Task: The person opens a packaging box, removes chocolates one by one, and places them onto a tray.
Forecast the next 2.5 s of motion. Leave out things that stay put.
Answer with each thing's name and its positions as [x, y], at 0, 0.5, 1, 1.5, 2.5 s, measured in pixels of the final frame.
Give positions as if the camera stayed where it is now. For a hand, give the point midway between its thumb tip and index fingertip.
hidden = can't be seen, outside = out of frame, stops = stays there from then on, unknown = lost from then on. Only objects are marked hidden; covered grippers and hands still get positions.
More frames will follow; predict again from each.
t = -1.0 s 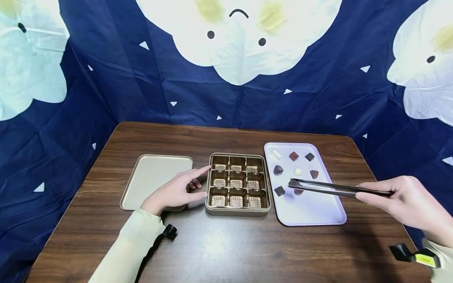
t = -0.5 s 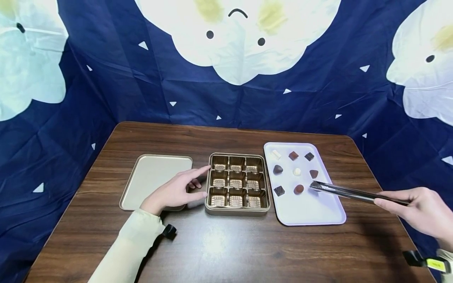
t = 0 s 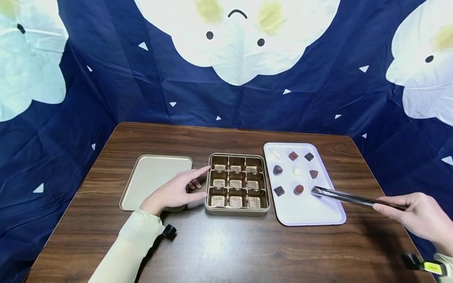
metal tongs: [359, 200] [361, 198] [360, 177] [356, 180] [354, 187]
right hand: [372, 205] [375, 203] [377, 191] [368, 197] [361, 203]

